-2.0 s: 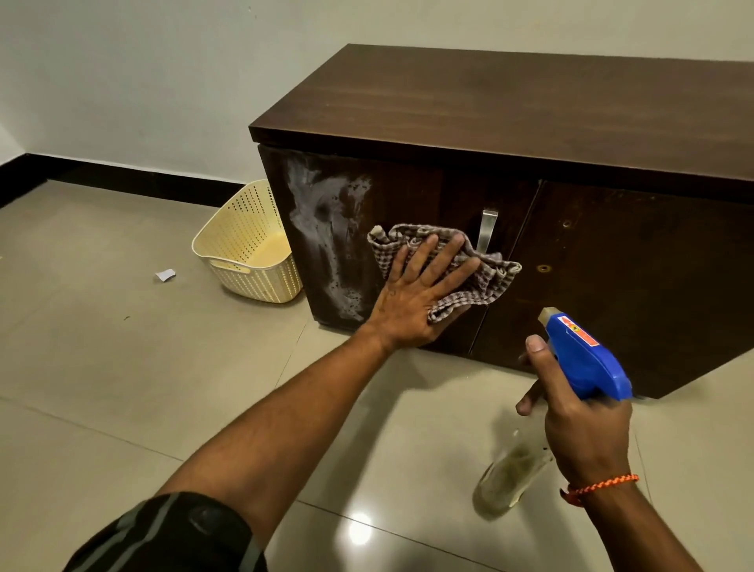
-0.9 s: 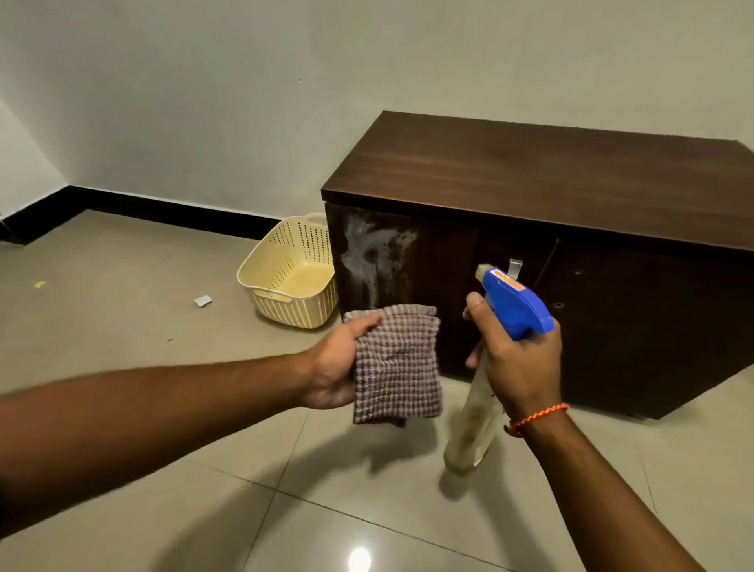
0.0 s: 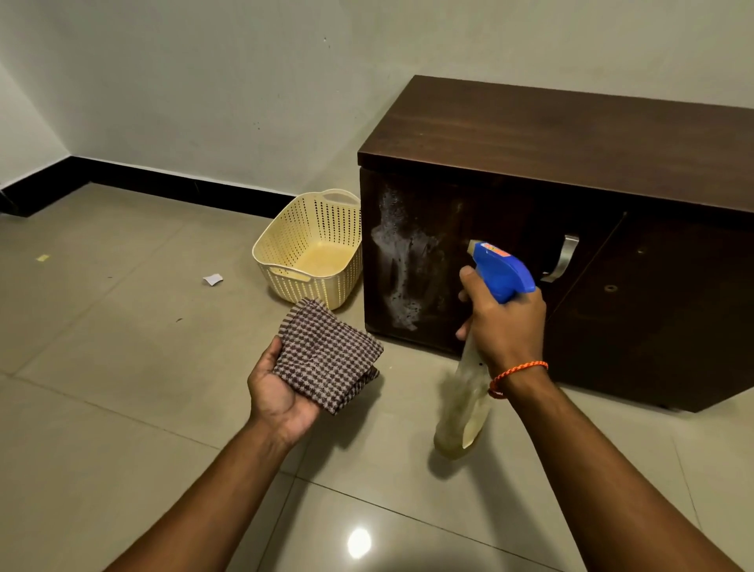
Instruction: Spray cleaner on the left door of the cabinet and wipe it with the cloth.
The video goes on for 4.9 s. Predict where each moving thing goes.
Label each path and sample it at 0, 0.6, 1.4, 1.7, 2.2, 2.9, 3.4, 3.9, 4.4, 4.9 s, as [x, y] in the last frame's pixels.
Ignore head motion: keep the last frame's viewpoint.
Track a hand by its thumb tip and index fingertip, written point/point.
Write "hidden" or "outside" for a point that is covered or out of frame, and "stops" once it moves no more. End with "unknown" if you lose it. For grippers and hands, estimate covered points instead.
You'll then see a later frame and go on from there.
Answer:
checkered cloth: [328, 355] [322, 359] [379, 343] [388, 322] [384, 234] [467, 221] [377, 298] [382, 276] [390, 257] [453, 282]
spray bottle with blue head: [477, 354] [476, 429] [512, 427] [530, 424] [535, 419] [543, 416] [541, 411] [559, 413] [561, 407] [568, 406]
left hand: [287, 340]/[322, 329] [287, 344]/[319, 336] [357, 320]/[371, 322] [424, 287]/[430, 306] [446, 244]/[391, 207] [480, 259]/[464, 199] [414, 308]/[366, 284] [425, 286]/[383, 253] [439, 272]/[410, 238] [471, 313]/[475, 279]
right hand: [469, 268]/[474, 286] [454, 340]/[458, 359] [483, 353]/[483, 346] [510, 355]/[515, 350] [522, 359]/[523, 352] [536, 357]/[527, 356] [533, 349]/[526, 352] [554, 355]/[550, 351] [556, 352]/[554, 337] [563, 350]/[558, 341]

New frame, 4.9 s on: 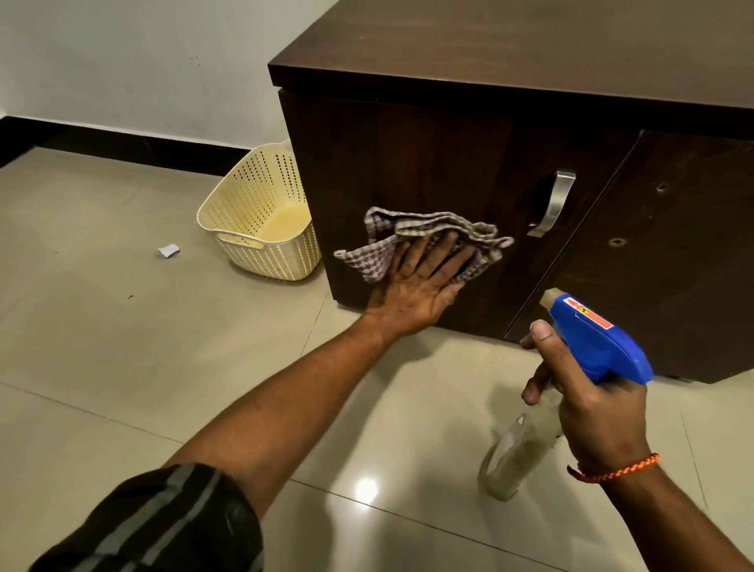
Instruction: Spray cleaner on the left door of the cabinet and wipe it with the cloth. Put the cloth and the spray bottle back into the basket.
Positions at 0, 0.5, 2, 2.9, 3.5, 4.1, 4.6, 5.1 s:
checkered cloth: [422, 242] [353, 283] [384, 248] [450, 288] [354, 256] [312, 244] [288, 151] hidden
spray bottle with blue head: [549, 403] [554, 404] [633, 423] [643, 408] [615, 405] [611, 350] hidden hidden
left hand: [446, 278]/[447, 237] [372, 256]/[332, 275] [450, 239]/[394, 224] [438, 316]/[447, 283] [337, 285]/[389, 265] [320, 245]/[287, 232] [247, 73]/[284, 106] unknown
right hand: [546, 328]/[541, 316] [553, 325]/[544, 319] [648, 339]/[625, 326] [650, 322]/[634, 314] [618, 325]/[600, 312] [625, 268]/[622, 261] unknown

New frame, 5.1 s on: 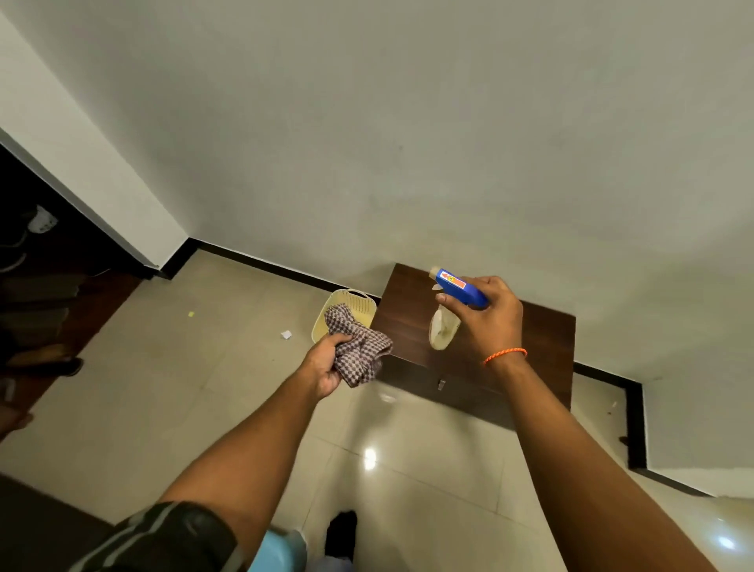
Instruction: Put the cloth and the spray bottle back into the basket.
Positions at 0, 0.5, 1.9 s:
checkered cloth: [357, 347] [325, 311] [339, 332]
spray bottle with blue head: [450, 309] [382, 256] [343, 302]
left hand: [353, 340]/[358, 335] [323, 308]/[322, 304] [339, 329]/[335, 331]
right hand: [439, 295]/[453, 279] [375, 243]/[387, 228] [348, 306]/[347, 298]

